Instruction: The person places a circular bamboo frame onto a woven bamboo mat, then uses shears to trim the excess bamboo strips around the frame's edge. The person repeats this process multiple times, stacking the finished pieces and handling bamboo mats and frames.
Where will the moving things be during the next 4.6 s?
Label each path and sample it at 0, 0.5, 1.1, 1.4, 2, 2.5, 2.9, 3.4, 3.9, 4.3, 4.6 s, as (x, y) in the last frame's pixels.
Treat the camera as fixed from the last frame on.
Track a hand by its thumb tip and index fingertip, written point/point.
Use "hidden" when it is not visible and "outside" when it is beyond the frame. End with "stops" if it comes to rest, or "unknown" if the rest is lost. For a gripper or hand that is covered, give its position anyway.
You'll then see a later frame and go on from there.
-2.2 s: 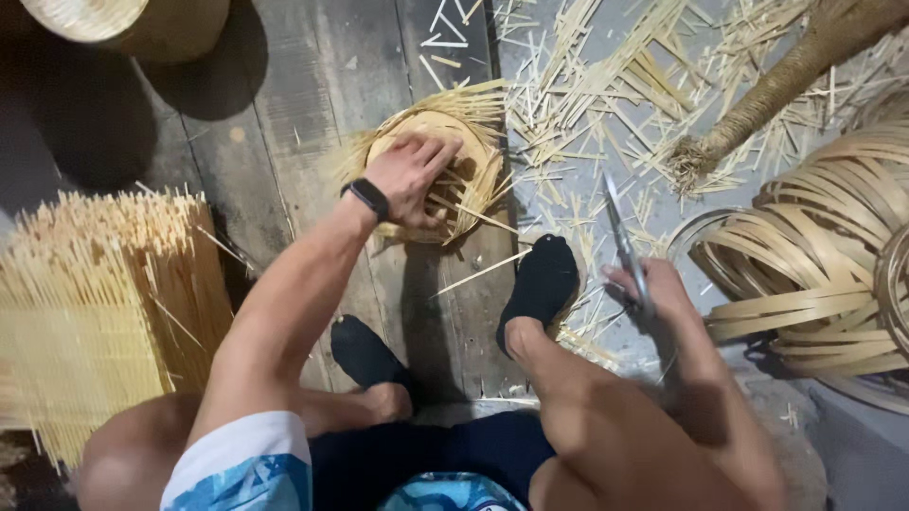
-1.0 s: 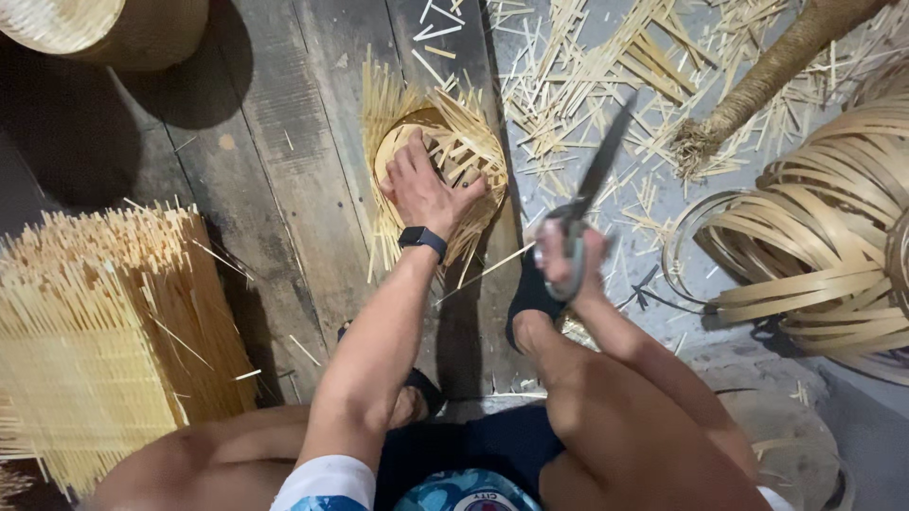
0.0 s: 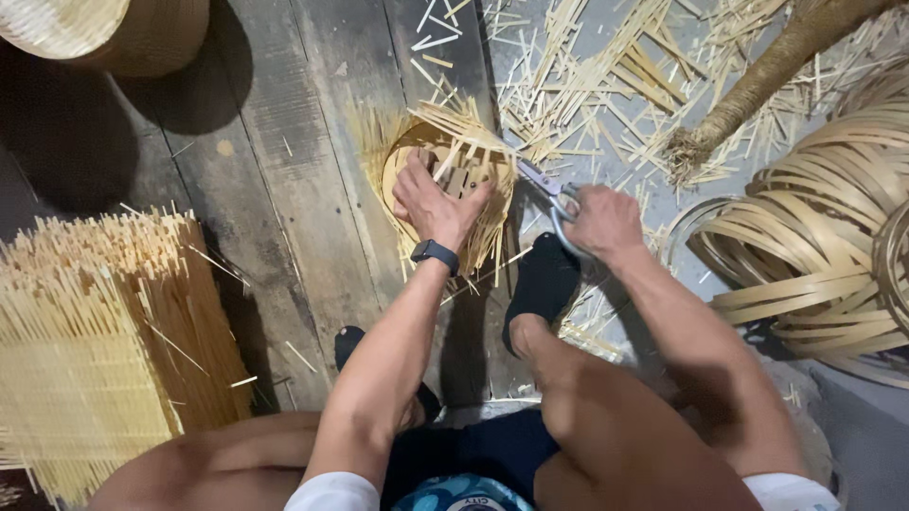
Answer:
large metal shears: (551, 192) (557, 179) (555, 154) (545, 150) (530, 138) (518, 128) (532, 142) (522, 137) (517, 138) (527, 145) (523, 149)
round wooden mold with handle: (443, 177) (448, 183) (456, 171) (464, 173) (465, 179) (461, 172) (464, 174) (452, 176) (444, 178) (450, 182) (452, 187)
round woven bamboo tray: (440, 179) (448, 186) (455, 171) (462, 173) (459, 180) (457, 173) (461, 175) (450, 176) (444, 181) (450, 185) (452, 190)
left hand: (487, 184)/(421, 151) (492, 208)/(449, 148) (488, 201)/(435, 135) (487, 202)/(433, 133) (472, 227)/(469, 136) (503, 192)/(456, 140) (491, 213)/(480, 154) (478, 225)/(481, 170) (479, 193)/(399, 155) (480, 210)/(418, 146) (476, 230)/(430, 149)
right hand: (562, 211)/(580, 205) (568, 184)/(582, 172) (577, 173)/(587, 158) (577, 169)/(586, 150) (572, 165)/(585, 141) (573, 146)/(574, 133) (567, 158)/(583, 144) (554, 160)/(568, 146) (547, 159)/(558, 136) (557, 155)/(569, 140) (546, 157)/(557, 137)

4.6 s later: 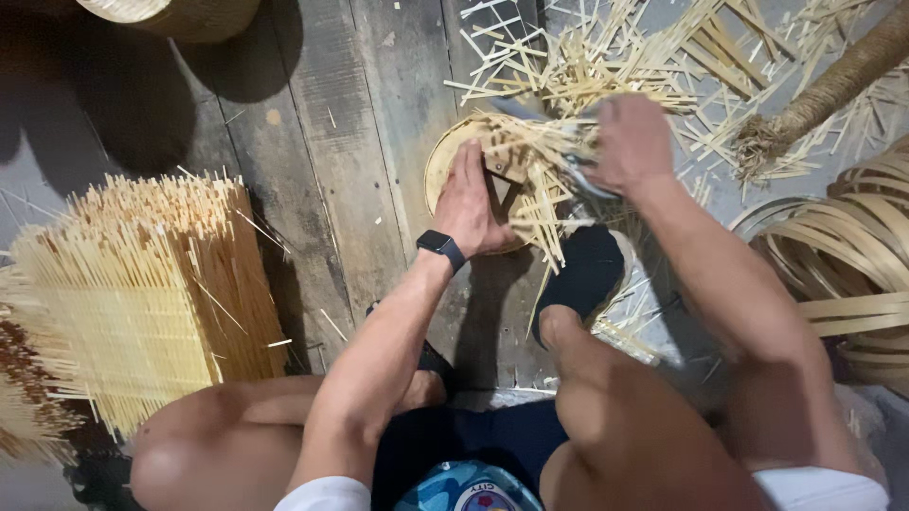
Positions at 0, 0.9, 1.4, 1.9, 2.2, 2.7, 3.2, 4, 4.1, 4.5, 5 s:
large metal shears: (568, 142) (558, 140) (646, 211) (764, 76) (690, 161) stops
round wooden mold with handle: (489, 179) (488, 193) (478, 198) (478, 198) (478, 198) (513, 216) (511, 212) (516, 184) (516, 180) (540, 177) (556, 211)
round woven bamboo tray: (489, 182) (488, 194) (481, 195) (481, 195) (481, 195) (514, 212) (514, 210) (518, 185) (518, 180) (516, 164) (478, 158)
bunch of bamboo offcuts: (596, 78) (596, 78) (596, 78) (643, 99) (711, 24) hidden hidden hidden hidden hidden hidden
left hand: (510, 225)/(469, 140) (472, 235)/(512, 158) (516, 276)/(468, 270) (643, 144)/(619, 92) (492, 98)/(479, 80) (525, 156)/(517, 145) (461, 140)/(456, 140) (482, 230)/(490, 226) (486, 230)/(491, 225) (477, 223)/(476, 199) (408, 154)/(432, 161)
right hand: (593, 151)/(606, 129) (592, 159)/(611, 144) (640, 227)/(653, 226) (722, 96)/(733, 117) (667, 191)/(710, 168) (565, 196)/(565, 193) (567, 219)/(566, 218) (564, 226)/(560, 233) (561, 220)/(561, 229) (565, 207)/(568, 183) (591, 221)/(570, 187)

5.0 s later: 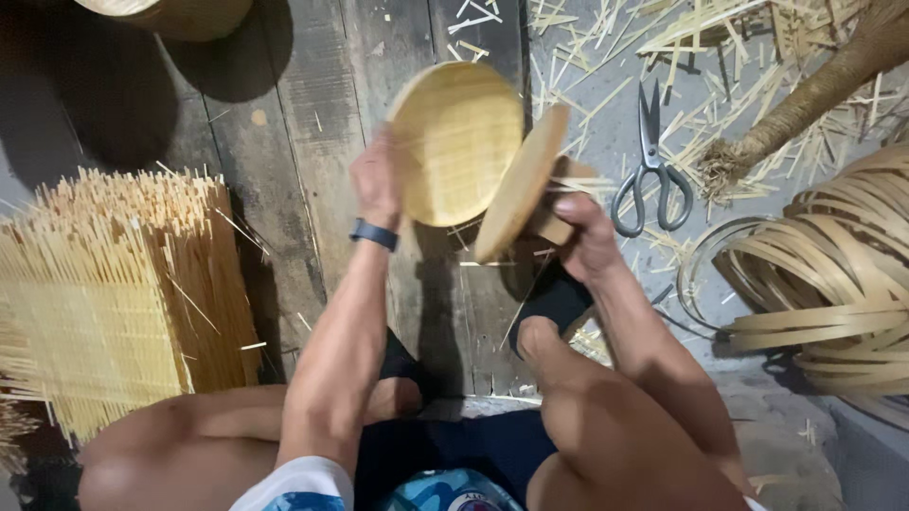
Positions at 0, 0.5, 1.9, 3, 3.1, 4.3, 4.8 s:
round wooden mold with handle: (528, 187) (609, 157) (549, 155) (448, 191) (445, 194) (433, 182) (433, 182)
round woven bamboo tray: (453, 143) (435, 142) outside hidden hidden hidden hidden
square woven bamboo mat: (85, 326) (85, 326) (85, 326) (67, 320) (71, 321) (6, 312) (103, 312)
left hand: (383, 137)/(407, 147) (397, 203)/(390, 176) outside (181, 279)/(113, 264) (191, 279)/(118, 266) (41, 350)/(42, 349) (218, 328)/(150, 303)
right hand: (561, 204)/(541, 174) (654, 190)/(619, 158) (601, 177)/(572, 161) (501, 217)/(497, 199) (500, 217)/(496, 201) (524, 218)/(515, 230) (529, 216)/(518, 226)

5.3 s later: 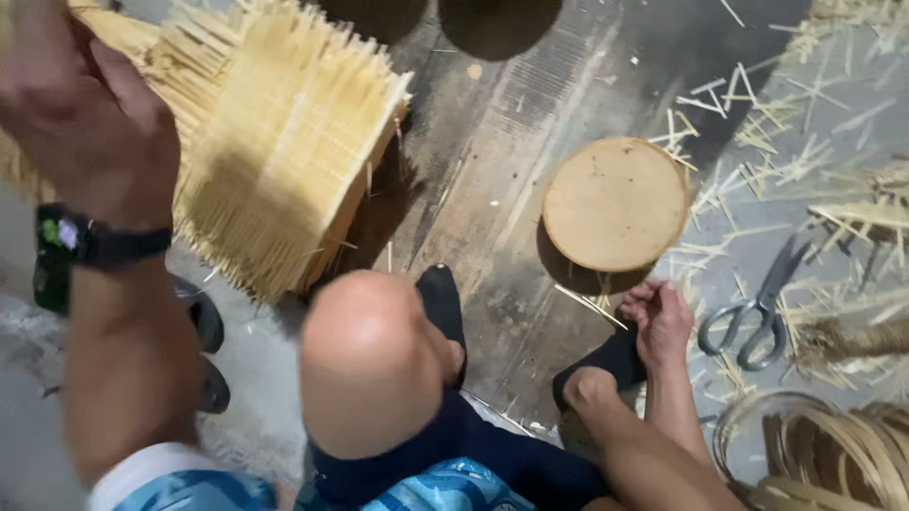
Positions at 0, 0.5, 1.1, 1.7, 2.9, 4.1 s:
square woven bamboo mat: (284, 149) (669, 198) (667, 187) (657, 190) (686, 222) (697, 225)
circular bamboo frame: hidden hidden hidden hidden outside (751, 187)
left hand: (122, 80)/(137, 48) (586, 284)/(632, 265) (594, 221)/(622, 169) (587, 254)/(639, 218) (640, 244)/(660, 193) (647, 109)/(654, 141)
right hand: (671, 281)/(648, 280) (726, 257)/(714, 244) (704, 245)/(715, 233) outside outside (884, 251)/(824, 274)

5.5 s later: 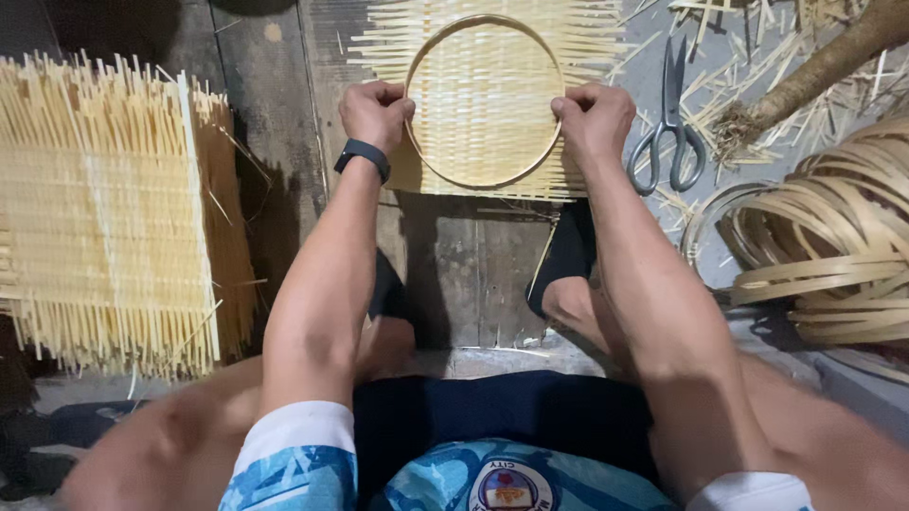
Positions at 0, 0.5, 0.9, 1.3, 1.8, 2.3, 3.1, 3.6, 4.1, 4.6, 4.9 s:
large metal shears: (669, 122) (669, 122) (669, 122) (669, 122) (669, 122) (669, 122) (671, 115) (667, 147) (610, 175) (592, 127) (597, 113)
round wooden mold with handle: hidden hidden hidden hidden hidden hidden (505, 119) (496, 119) (508, 113) (516, 121) (523, 125)
square woven bamboo mat: (486, 97) (486, 97) (486, 97) (491, 89) (501, 32) (496, 76) (560, 120) (547, 97) (564, 98) (563, 101) (571, 101)
circular bamboo frame: (484, 101) (482, 103) (478, 116) (491, 108) (502, 99) (494, 114) (503, 122) (496, 123) (508, 116) (514, 124) (522, 128)
left hand: (406, 103)/(402, 90) (407, 108)/(400, 97) (404, 116)/(400, 106) (434, 39)/(429, 15) (483, 10)/(485, 2) (481, 9)/(475, 33) (473, 182)/(494, 163) (519, 154)/(493, 71) (545, 141)/(496, 65) (540, 155)/(517, 79) (540, 165)/(530, 84)
right hand: (559, 101)/(565, 94) (555, 101)/(559, 97) (555, 110)/(563, 103) (452, 184)/(471, 108) (454, 174)/(456, 113) (517, 17)/(521, 34) (663, 168)/(685, 151) (647, 192)/(664, 182) (602, 194)/(623, 179) (604, 152)/(630, 144) (615, 138)/(638, 115)

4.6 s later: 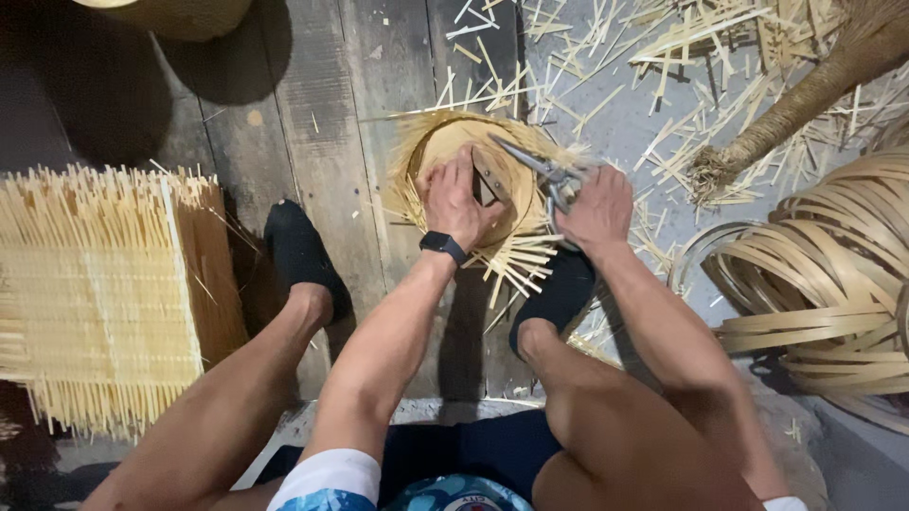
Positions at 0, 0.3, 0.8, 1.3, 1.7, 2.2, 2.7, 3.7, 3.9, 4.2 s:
large metal shears: (551, 175) (552, 163) (552, 156) (563, 161) (557, 150) (567, 147) (563, 143) (549, 146) (563, 148) (546, 144)
round wooden mold with handle: (473, 177) (480, 181) (485, 190) (485, 192) (481, 190) (479, 185) (477, 184) (475, 187) stops
left hand: (500, 205)/(469, 141) (500, 215)/(481, 145) (493, 231)/(502, 161) (500, 230)/(456, 151) (488, 228)/(465, 145) (493, 221)/(451, 148) (477, 229)/(474, 151) (485, 227)/(461, 149) (486, 227)/(474, 149) (479, 237)/(492, 159)
right hand: (566, 197)/(591, 187) (574, 184)/(593, 162) (581, 182)/(599, 161) (591, 171)/(605, 164) (584, 165)/(598, 147) (592, 165)/(606, 147) (579, 168)/(595, 135) (575, 160)/(589, 145) (579, 163)/(594, 161) (581, 166)/(591, 153)

